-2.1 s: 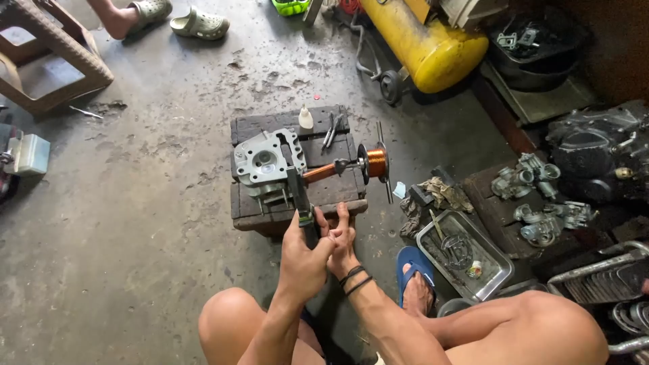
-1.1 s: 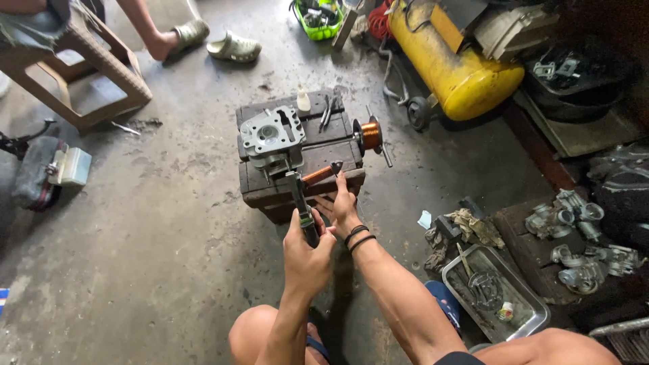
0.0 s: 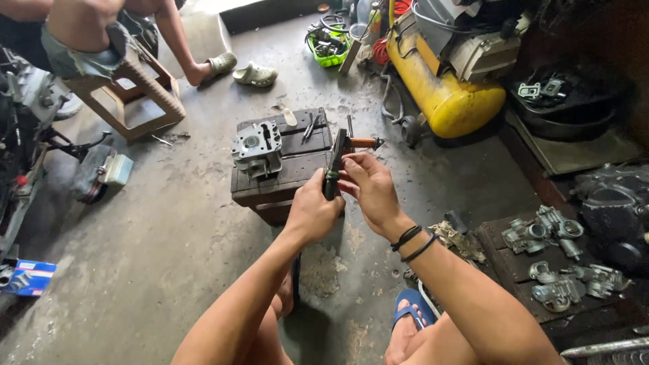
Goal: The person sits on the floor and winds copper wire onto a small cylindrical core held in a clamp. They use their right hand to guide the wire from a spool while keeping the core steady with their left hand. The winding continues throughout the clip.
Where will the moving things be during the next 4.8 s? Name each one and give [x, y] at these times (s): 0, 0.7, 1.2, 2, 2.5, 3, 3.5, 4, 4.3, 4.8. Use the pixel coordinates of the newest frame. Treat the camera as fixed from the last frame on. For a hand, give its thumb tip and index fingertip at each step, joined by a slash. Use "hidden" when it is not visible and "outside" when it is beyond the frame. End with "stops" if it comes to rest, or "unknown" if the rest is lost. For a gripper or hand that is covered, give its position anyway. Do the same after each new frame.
black pliers with green band: [333, 169] [310, 196] [308, 240] [298, 240] [309, 254] [304, 250] [296, 251] [309, 263] [312, 270] [298, 255]
small copper-wound coil core: [363, 143] [327, 166] [328, 210] [324, 210] [334, 225] [328, 223] [319, 223] [333, 235] [341, 245] [320, 226]
spool of copper wire: [330, 153] [330, 153] [330, 153] [331, 150] [321, 146] [315, 144] [330, 145] [314, 144] [325, 145] [318, 145]
left hand: [340, 200]/[336, 192] [329, 206]/[326, 212] [316, 252]/[324, 247] [310, 257]/[311, 254] [317, 277]/[313, 273] [311, 279]/[304, 273] [309, 280]/[305, 271] [317, 285]/[316, 277] [322, 293]/[318, 287] [307, 282]/[302, 275]
right hand: [347, 161]/[342, 158] [325, 194]/[324, 192] [318, 247]/[326, 247] [325, 205]/[317, 200] [304, 200]/[307, 200] [300, 235]/[303, 245] [307, 239]/[311, 245] [300, 222]/[304, 225] [310, 198]/[313, 198] [290, 244]/[304, 252]

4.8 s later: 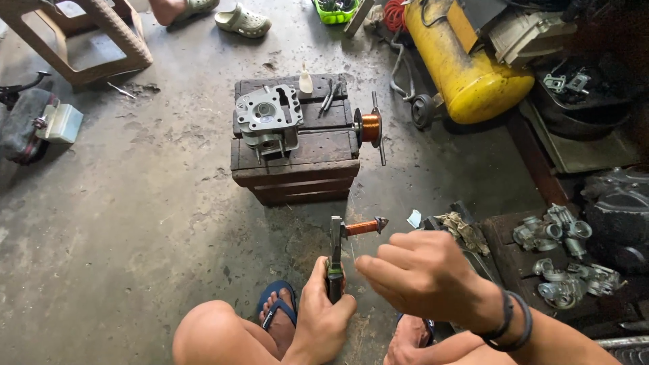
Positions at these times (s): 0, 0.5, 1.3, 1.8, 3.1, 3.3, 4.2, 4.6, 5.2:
black pliers with green band: [335, 261] [345, 272] [339, 269] [342, 272] [351, 278] [344, 273] [347, 272] [334, 264] [336, 268]
small copper-wound coil core: [362, 227] [379, 243] [370, 238] [374, 241] [385, 248] [377, 243] [376, 244] [364, 232] [366, 236]
left hand: [348, 294]/[341, 285] [359, 308]/[354, 293] [353, 304]/[344, 295] [353, 304]/[345, 297] [364, 309]/[359, 299] [357, 306]/[350, 298] [355, 309]/[347, 301] [346, 301]/[337, 290] [348, 304]/[343, 292]
right hand: [360, 263]/[374, 273] [359, 220]/[360, 221] [367, 235]/[353, 238] [377, 227]/[378, 225] [372, 217]/[380, 212] [367, 246]/[365, 248] [381, 234]/[386, 234] [358, 283]/[374, 286] [355, 289]/[372, 293]

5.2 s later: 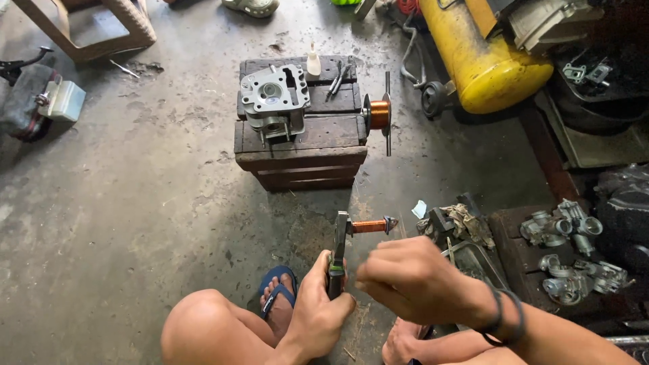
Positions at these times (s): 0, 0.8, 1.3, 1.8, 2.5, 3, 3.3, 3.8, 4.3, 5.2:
black pliers with green band: [338, 257] [349, 272] [339, 265] [331, 260] [339, 268] [334, 268] [337, 274] [340, 275] [341, 274] [332, 264]
small copper-wound coil core: [369, 226] [386, 243] [372, 235] [363, 229] [363, 241] [367, 238] [375, 247] [376, 248] [378, 247] [364, 235]
left hand: [348, 293]/[343, 281] [360, 303]/[358, 290] [349, 300]/[340, 291] [343, 299]/[331, 288] [350, 303]/[346, 292] [344, 307]/[341, 291] [352, 309]/[362, 281] [353, 308]/[361, 283] [351, 307]/[346, 296] [344, 300]/[343, 285]
right hand: [356, 279]/[373, 283] [383, 212]/[384, 211] [371, 253]/[375, 264] [356, 289]/[363, 294] [377, 237]/[377, 243] [368, 287]/[366, 287] [352, 228]/[354, 232] [359, 211]/[362, 210] [367, 216]/[372, 211] [357, 291]/[368, 291]

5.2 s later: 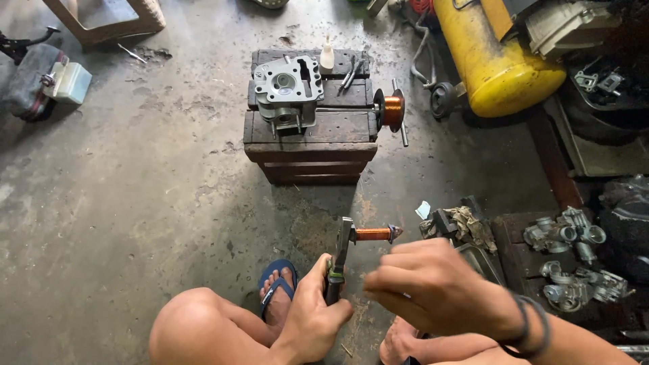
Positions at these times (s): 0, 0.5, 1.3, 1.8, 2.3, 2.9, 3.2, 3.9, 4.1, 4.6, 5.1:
black pliers with green band: [339, 262] [340, 266] [350, 270] [350, 270] [347, 268] [350, 270] [339, 262] [346, 269] stops
small copper-wound coil core: [372, 234] [373, 238] [386, 244] [379, 244] [382, 240] [387, 242] [371, 232] [380, 241] stops
left hand: [349, 298]/[348, 283] [349, 304]/[344, 291] [360, 304]/[355, 293] [361, 305]/[363, 289] [357, 307]/[352, 293] [361, 305]/[352, 295] [352, 300]/[344, 288] [355, 306]/[356, 291] [358, 306]/[362, 286] [360, 307]/[368, 281] [360, 309]/[364, 290]
right hand: [366, 290]/[376, 291] [368, 289]/[377, 291] [387, 216]/[391, 214] [395, 239]/[401, 239] [397, 251]/[394, 263] [387, 216]/[391, 212] [368, 285]/[372, 291] [387, 228]/[392, 231] [401, 226]/[369, 224] [372, 221]/[371, 219] [374, 211]/[376, 210]

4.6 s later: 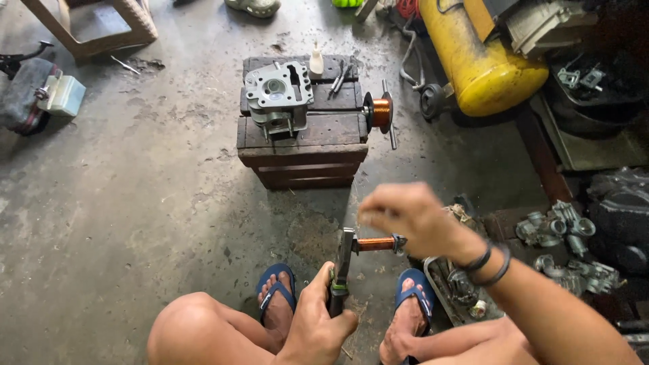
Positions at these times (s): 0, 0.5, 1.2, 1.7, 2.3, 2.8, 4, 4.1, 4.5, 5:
black pliers with green band: [341, 273] [341, 269] [334, 250] [333, 243] [336, 250] [338, 248] [347, 261] stops
small copper-wound coil core: [375, 243] [374, 240] [364, 219] [363, 212] [367, 220] [368, 217] [382, 233] [378, 229] [370, 234] [371, 232]
left hand: [354, 305]/[360, 279] [354, 307]/[357, 288] [346, 286]/[338, 275] [347, 279]/[340, 269] [348, 285]/[342, 274] [347, 284]/[338, 274] [360, 299]/[345, 287] [358, 296]/[345, 284] [355, 296]/[347, 286] [354, 297]/[341, 286]
right hand: [361, 220]/[361, 218] [363, 210]/[366, 209] [364, 265]/[367, 265] [355, 251]/[360, 250] [370, 266]/[378, 265] [370, 266]/[378, 265] [383, 209]/[386, 205] [374, 205]/[374, 202] [387, 227]/[389, 225] [390, 234]/[390, 232]

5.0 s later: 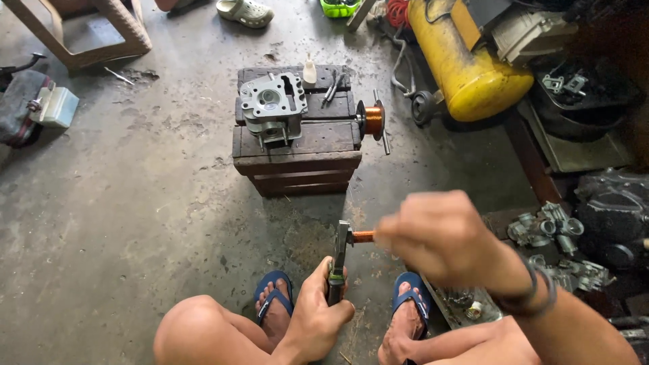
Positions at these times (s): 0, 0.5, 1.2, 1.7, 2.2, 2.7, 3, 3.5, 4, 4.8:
black pliers with green band: [339, 265] [339, 265] [342, 263] [345, 264] [342, 263] [336, 257] [339, 256] [343, 260] [342, 260] [332, 252]
small copper-wound coil core: [365, 236] [367, 237] [375, 236] [378, 237] [374, 236] [367, 229] [372, 227] [375, 232] [375, 232] [362, 222]
right hand: [382, 238]/[382, 236] [381, 239]/[386, 237] [372, 204]/[373, 201] [380, 206]/[385, 206] [381, 222]/[383, 222] [379, 243]/[379, 246] [371, 239]/[368, 239] [369, 212]/[370, 212] [369, 208]/[370, 208] [369, 270]/[375, 264]

